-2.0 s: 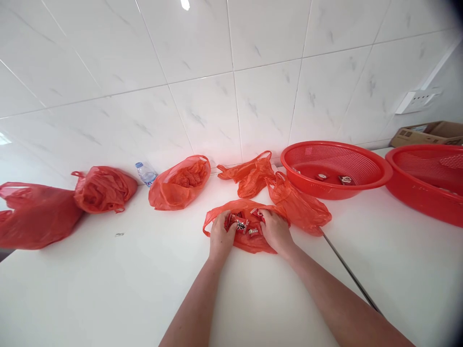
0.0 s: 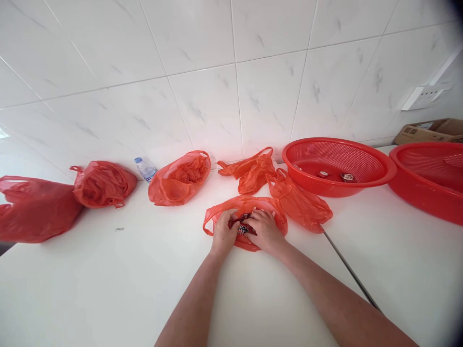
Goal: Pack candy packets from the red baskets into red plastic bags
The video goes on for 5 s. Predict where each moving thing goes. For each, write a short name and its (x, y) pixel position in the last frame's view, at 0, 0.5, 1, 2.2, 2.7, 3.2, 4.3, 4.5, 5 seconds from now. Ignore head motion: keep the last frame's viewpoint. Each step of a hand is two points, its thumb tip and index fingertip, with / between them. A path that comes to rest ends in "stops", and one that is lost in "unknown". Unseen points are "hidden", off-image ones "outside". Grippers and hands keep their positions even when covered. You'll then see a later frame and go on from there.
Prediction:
red plastic bag with candy: (246, 222) (245, 226) (246, 227) (255, 227) (256, 211) (248, 226) (243, 211) (243, 213) (236, 212)
left hand: (236, 223)/(238, 211) (232, 219)/(237, 218) (229, 215)/(229, 206) (194, 188)/(180, 169) (190, 197)/(176, 164) (165, 246)/(167, 218) unknown
right hand: (246, 231)/(242, 226) (251, 223)/(247, 220) (266, 210)/(260, 207) (330, 197)/(330, 203) (339, 184)/(330, 183) (292, 241)/(296, 213) (267, 214)/(267, 192) (268, 214)/(269, 193) (255, 225)/(251, 210)

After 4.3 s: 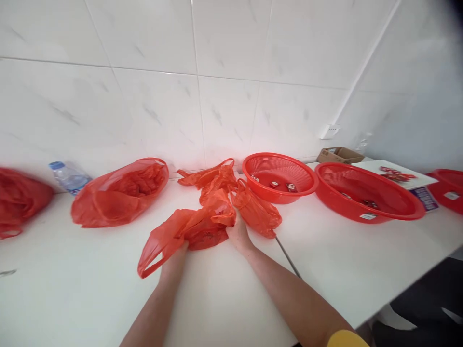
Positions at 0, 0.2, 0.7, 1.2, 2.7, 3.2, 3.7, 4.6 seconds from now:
red plastic bag with candy: (203, 227) (202, 228) (195, 229) (195, 230) (213, 229) (214, 234) (210, 239) (218, 254)
right hand: (227, 226)/(227, 204) (228, 227)/(229, 205) (214, 242)/(209, 227) (200, 250)/(205, 250) (248, 209)/(246, 204) (244, 216)/(248, 214) (259, 216)/(254, 199) (247, 211)/(248, 214)

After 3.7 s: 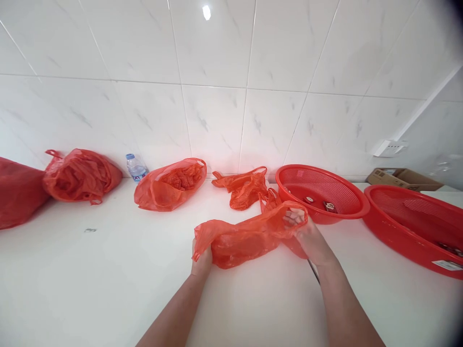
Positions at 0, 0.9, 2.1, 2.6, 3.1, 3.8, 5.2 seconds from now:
red plastic bag with candy: (242, 241) (249, 257) (242, 269) (246, 277) (245, 273) (248, 273) (242, 245)
left hand: (212, 231)/(215, 234) (225, 259)/(236, 245) (228, 235)/(230, 237) (243, 249)/(239, 237) (235, 241)/(241, 244) (243, 250)/(241, 254) (206, 232)/(211, 238)
right hand: (296, 230)/(290, 211) (282, 221)/(282, 225) (246, 243)/(243, 229) (243, 240)/(247, 247) (245, 242)/(240, 245) (249, 247)/(243, 244) (274, 230)/(271, 227)

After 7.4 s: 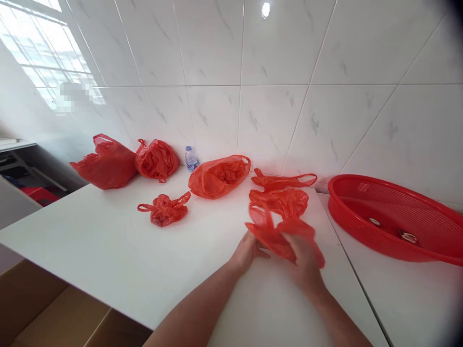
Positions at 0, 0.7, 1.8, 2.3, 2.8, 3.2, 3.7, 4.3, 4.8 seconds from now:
red plastic bag: (286, 238) (273, 238) (280, 247) (282, 236) (281, 237) (284, 242) (290, 248) (284, 243) (283, 242)
right hand: (285, 252)/(282, 233) (288, 243)/(289, 248) (281, 248)/(289, 225) (317, 246)/(312, 231) (307, 254)/(301, 240) (302, 241)/(296, 238) (329, 238)/(324, 240) (339, 237)/(338, 236) (353, 239)/(369, 224)

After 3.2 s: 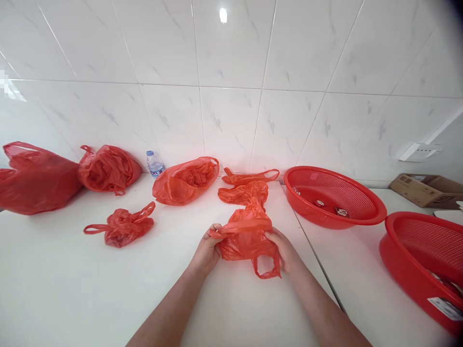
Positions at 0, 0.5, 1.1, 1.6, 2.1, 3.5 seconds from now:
red plastic bag: (247, 238) (253, 242) (250, 237) (243, 236) (244, 236) (236, 230)
smaller red plastic basket: (333, 198) (333, 198) (333, 198) (334, 196) (329, 193) (323, 214)
left hand: (225, 234)/(221, 232) (220, 231)/(220, 231) (217, 226)/(221, 228) (219, 227)/(221, 229) (219, 227)/(221, 228) (212, 225)/(216, 225)
right hand: (268, 232)/(263, 231) (289, 225)/(286, 227) (297, 222)/(297, 222) (307, 222)/(317, 207) (316, 219)/(321, 217) unknown

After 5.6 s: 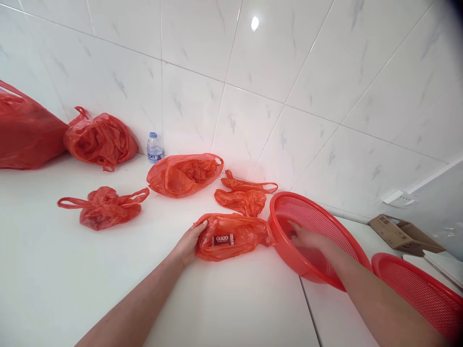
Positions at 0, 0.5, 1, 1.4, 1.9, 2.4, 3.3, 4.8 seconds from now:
smaller red plastic basket: (318, 241) (318, 241) (318, 241) (318, 241) (318, 241) (318, 241) (316, 240) (343, 227)
small red candy packet: hidden hidden (266, 210) (222, 233) stops
red and white candy packet: hidden hidden hidden hidden hidden (294, 220) (234, 240) (234, 240)

